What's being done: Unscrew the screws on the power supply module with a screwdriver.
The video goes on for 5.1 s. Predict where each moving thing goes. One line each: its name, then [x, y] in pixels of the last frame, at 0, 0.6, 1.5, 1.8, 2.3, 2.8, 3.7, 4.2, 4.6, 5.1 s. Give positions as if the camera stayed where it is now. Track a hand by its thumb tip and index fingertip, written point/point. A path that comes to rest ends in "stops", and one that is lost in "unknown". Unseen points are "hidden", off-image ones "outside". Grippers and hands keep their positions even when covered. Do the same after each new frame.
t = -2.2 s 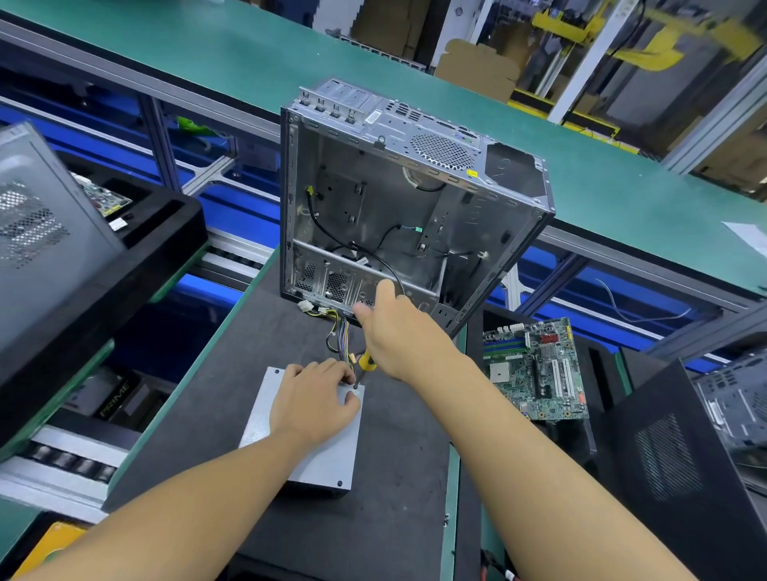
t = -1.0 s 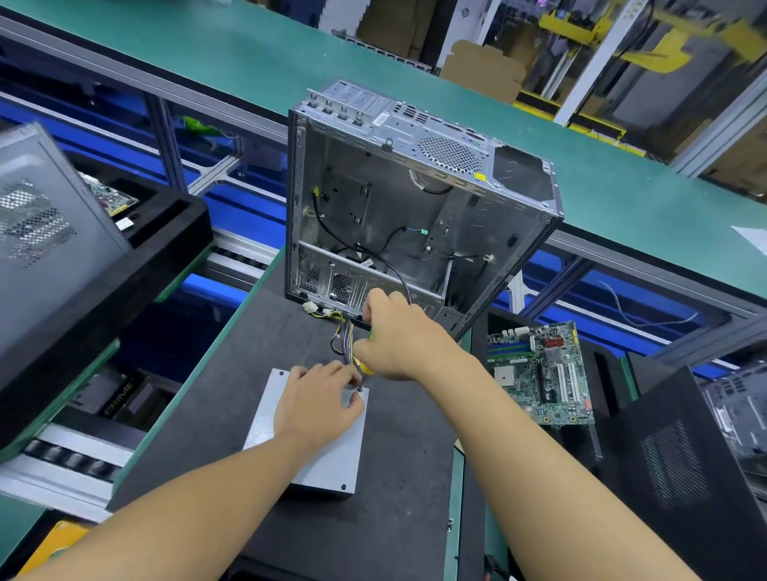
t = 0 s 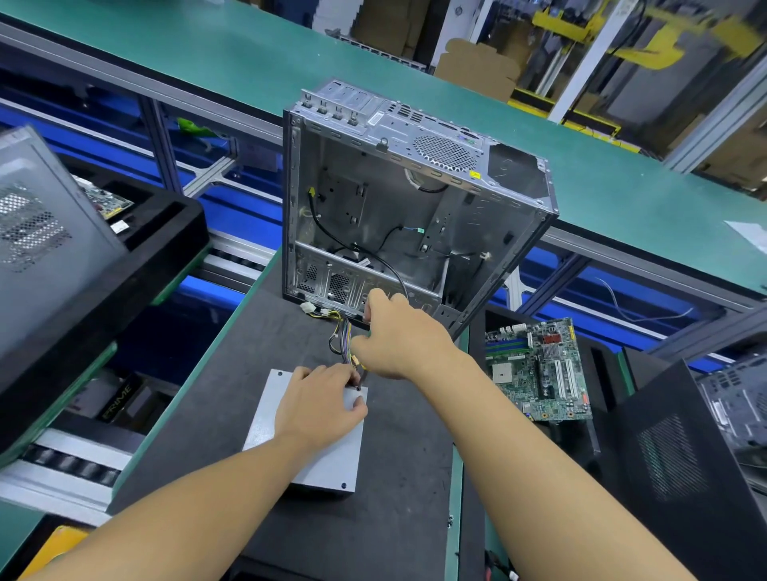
gray metal power supply with cables: [306, 431] [306, 432] [306, 430] [307, 430] [308, 429] [305, 426] [324, 409] [324, 409] [324, 409] [306, 435]
green and yellow screwdriver: [362, 364] [368, 363] [369, 361] [363, 364] [372, 364] [365, 363] [499, 448] [639, 570] [619, 542] [438, 411]
left hand: [358, 397]/[352, 389] [359, 394]/[355, 387] [356, 387]/[354, 387] [358, 388]/[353, 390] [357, 391]/[356, 386] [355, 388]/[356, 387] [428, 453]/[433, 465] [531, 492]/[535, 505] [538, 450]/[529, 446] [317, 505]/[373, 453]
right hand: [358, 333]/[372, 320] [365, 312]/[381, 313] [365, 314]/[376, 313] [363, 331]/[375, 318] [363, 315]/[382, 315] [362, 323]/[370, 314] [521, 415]/[520, 422] [684, 553]/[670, 553] [652, 513]/[649, 508] [459, 362]/[468, 374]

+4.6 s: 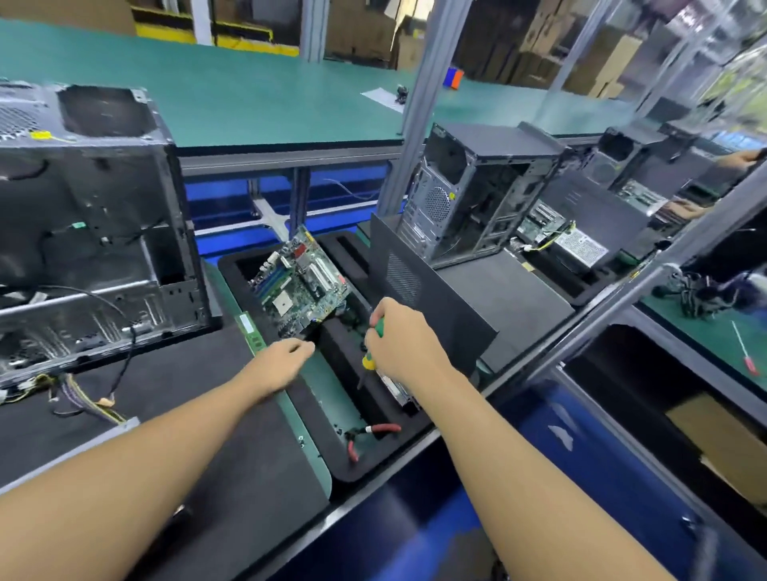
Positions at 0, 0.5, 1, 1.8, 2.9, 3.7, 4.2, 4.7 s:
gray metal power supply with cables: [78, 458] [72, 524] [68, 485] stops
green and yellow screwdriver: [370, 359] [188, 385] [146, 401] [138, 396] [132, 404] [130, 403] [130, 403] [138, 399]
left hand: [316, 342]/[314, 344] [146, 559]/[184, 463] [175, 441]/[176, 418] [175, 422]/[174, 425] [156, 441]/[161, 425] [169, 436]/[161, 425] [168, 431]/[157, 431] [165, 435]/[158, 431]
right hand: [375, 327]/[375, 326] [176, 332]/[195, 335] [140, 356]/[156, 361] [128, 356]/[142, 358] [117, 379]/[140, 360] [123, 374]/[136, 355] [113, 376]/[133, 353] [130, 377]/[145, 350]

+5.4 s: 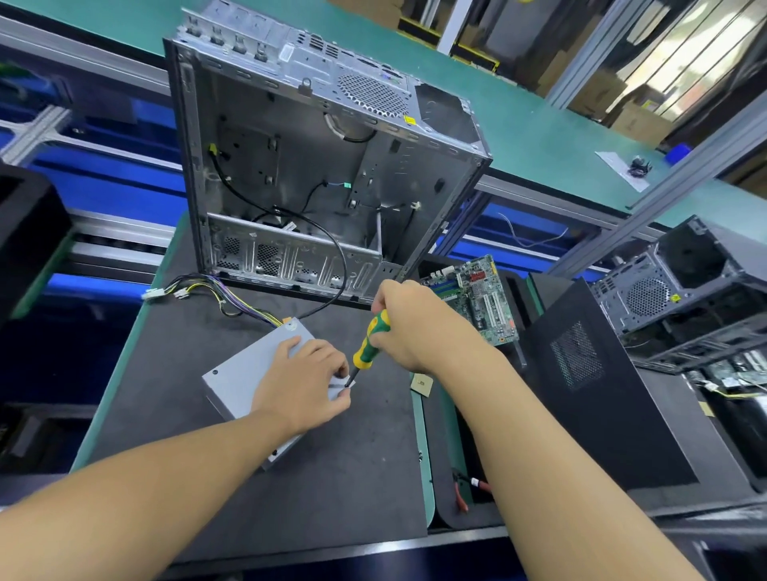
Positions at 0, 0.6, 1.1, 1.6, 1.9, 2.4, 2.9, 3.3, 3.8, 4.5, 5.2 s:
left hand: [346, 388]/[337, 379] [347, 390]/[338, 379] [347, 386]/[341, 383] [346, 389]/[339, 381] [347, 391]/[341, 378] [347, 390]/[340, 382] [345, 390]/[336, 385] [346, 395]/[337, 387] [347, 391]/[338, 389] [339, 404]/[356, 378] [332, 399]/[353, 371]
right hand: [378, 334]/[379, 312] [370, 330]/[383, 319] [361, 312]/[362, 315] [385, 326]/[361, 312] [384, 318]/[374, 296] [361, 336]/[356, 329] [376, 331]/[385, 322] [394, 327]/[381, 314] [380, 314]/[368, 317] [376, 321]/[354, 304] [387, 337]/[377, 321]

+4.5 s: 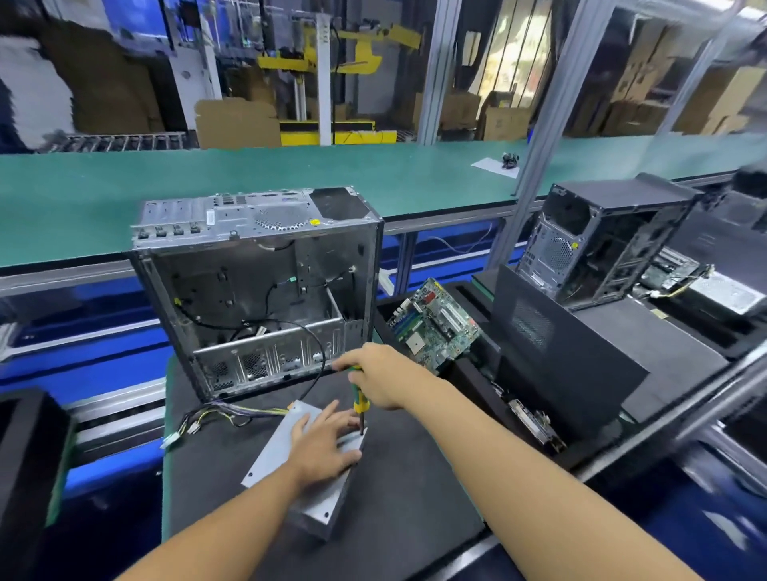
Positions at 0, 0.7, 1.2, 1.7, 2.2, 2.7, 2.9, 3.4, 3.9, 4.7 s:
left hand: [361, 450]/[364, 422] [353, 448]/[360, 418] [355, 447]/[361, 426] [357, 443]/[359, 421] [357, 443]/[359, 429] [357, 441]/[356, 422] [357, 442]/[356, 423] [360, 438]/[347, 410] [358, 435]/[358, 425] [364, 439]/[356, 417]
right hand: [353, 367]/[333, 363] [366, 374]/[355, 367] [346, 363]/[348, 369] [352, 369]/[366, 364] [358, 374]/[366, 364] [354, 385]/[357, 368] [348, 360]/[367, 358] [349, 366]/[360, 358] [352, 373]/[351, 356] [347, 361]/[365, 365]

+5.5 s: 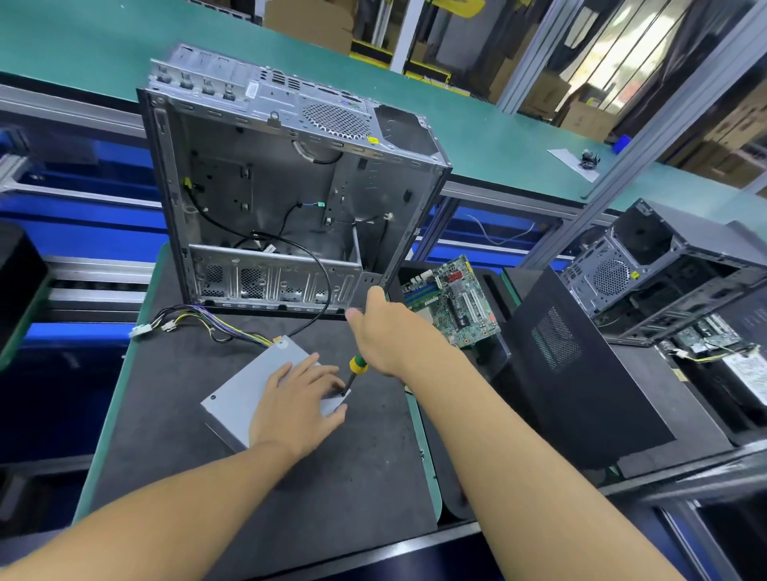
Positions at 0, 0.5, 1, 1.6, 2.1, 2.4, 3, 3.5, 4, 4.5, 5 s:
gray metal power supply with cables: [276, 405] [274, 403] [268, 407] [274, 383] [274, 383] [274, 383] [268, 400] [280, 389] stops
green and yellow screwdriver: [358, 364] [354, 368] [360, 368] [482, 391] [571, 464] [550, 441] [416, 399] [374, 381] [364, 375] [359, 379] [358, 378]
left hand: [344, 401]/[343, 390] [346, 395]/[340, 400] [350, 396]/[345, 398] [420, 406]/[431, 401] [464, 416]/[461, 427] [473, 389]/[469, 402] [334, 394]/[333, 369] [320, 435]/[344, 397] [333, 419]/[327, 422] [335, 412]/[333, 413] [333, 411]/[333, 412]
right hand: [353, 314]/[371, 319] [345, 324]/[360, 326] [366, 341]/[366, 333] [503, 367]/[498, 362] [593, 437]/[589, 435] [573, 415]/[569, 415] [427, 348]/[442, 348] [382, 334]/[396, 335] [375, 335]/[388, 339] [366, 338]/[379, 343] [364, 336]/[377, 341]

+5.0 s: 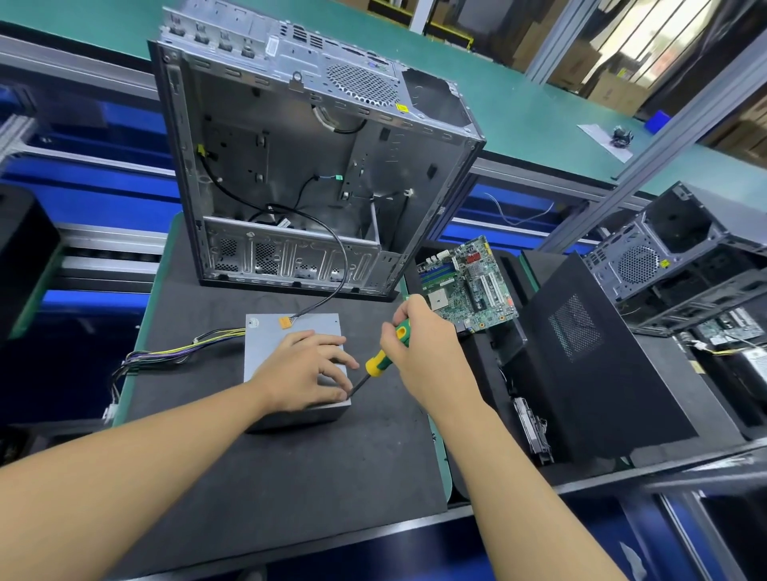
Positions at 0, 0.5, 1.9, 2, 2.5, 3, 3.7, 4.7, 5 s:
left hand: [348, 392]/[348, 394] [346, 391]/[345, 394] [327, 369]/[331, 340] [328, 369]/[334, 336] [328, 373]/[330, 340] [333, 387]/[343, 379] [351, 396]/[349, 393] [345, 413]/[346, 380] [346, 415]/[352, 378]
right hand: [385, 320]/[398, 326] [381, 319]/[396, 324] [375, 344]/[396, 340] [371, 354]/[384, 341] [352, 331]/[378, 330] [373, 353]/[369, 340] [359, 321]/[384, 329] [365, 335]/[370, 329] [369, 348]/[357, 344]

